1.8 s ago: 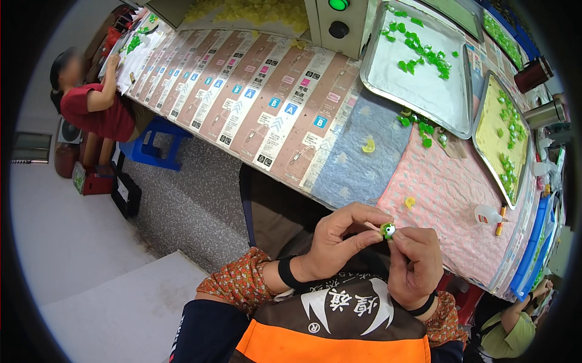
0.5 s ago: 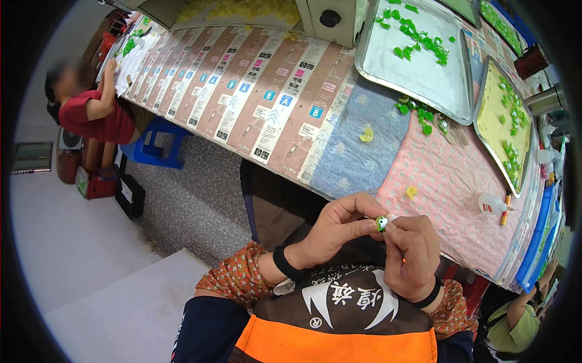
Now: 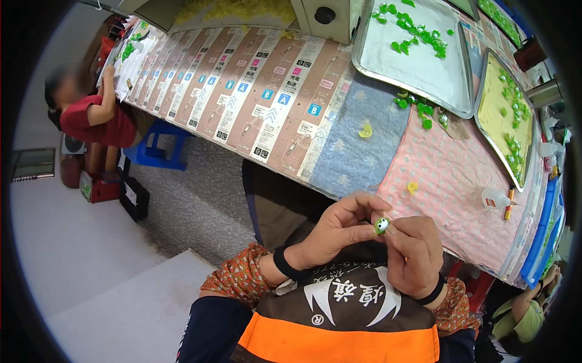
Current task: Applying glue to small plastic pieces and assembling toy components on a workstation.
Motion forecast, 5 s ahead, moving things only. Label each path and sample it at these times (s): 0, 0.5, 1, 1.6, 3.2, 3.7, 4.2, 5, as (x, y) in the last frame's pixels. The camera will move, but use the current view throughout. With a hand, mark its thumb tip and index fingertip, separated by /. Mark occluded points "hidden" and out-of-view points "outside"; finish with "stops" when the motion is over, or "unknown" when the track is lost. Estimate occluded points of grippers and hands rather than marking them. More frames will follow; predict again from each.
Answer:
small green and white toy figure: (382, 225) (377, 236) (377, 237) (383, 228) (380, 236) stops
left hand: (374, 228)/(382, 215) (370, 241)/(374, 231) (371, 243)/(371, 232) (373, 225)/(380, 211) (371, 230)/(371, 231) stops
right hand: (391, 235)/(392, 230) (388, 244)/(387, 239) (386, 247)/(386, 241) (395, 228)/(393, 222) (381, 245)/(386, 240) stops

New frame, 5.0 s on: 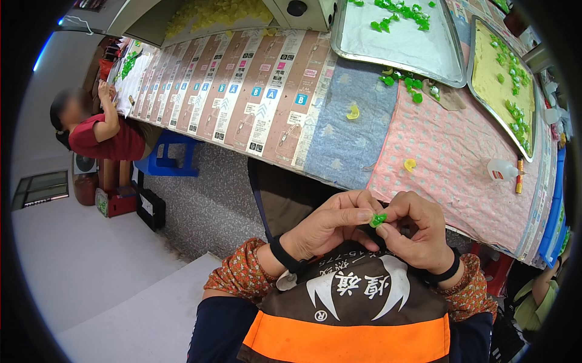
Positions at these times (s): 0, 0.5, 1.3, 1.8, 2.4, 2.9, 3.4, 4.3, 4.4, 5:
small green and white toy figure: (378, 220) (378, 212) (394, 206) (406, 202) (411, 203) (537, 155) (511, 127) (507, 118) stops
white plastic glue bottle: (501, 170) (501, 170) (501, 170) (501, 170) (501, 170) (501, 170) (501, 170) (506, 182) (505, 195) (453, 196)
small yellow plastic piece: (410, 164) (410, 164) (410, 164) (410, 164) (410, 164) (410, 164) (410, 164) (410, 164) (410, 164) (412, 180)
left hand: (369, 208)/(373, 216) (368, 203)/(371, 197) (379, 196)/(386, 193) (392, 216)/(397, 188) (399, 216)/(401, 195) (387, 206)/(395, 196) (369, 179)/(373, 173) (413, 131)/(410, 125) (411, 155)/(410, 142) (415, 196)/(420, 186)
right hand: (381, 228)/(387, 222) (383, 220)/(387, 213) (404, 215)/(406, 208) (413, 212)/(415, 205) (413, 213)/(417, 207) (537, 163)/(539, 161) (517, 134)/(518, 129) (500, 185)/(502, 167) (501, 194)/(504, 178) (425, 199)/(442, 187)

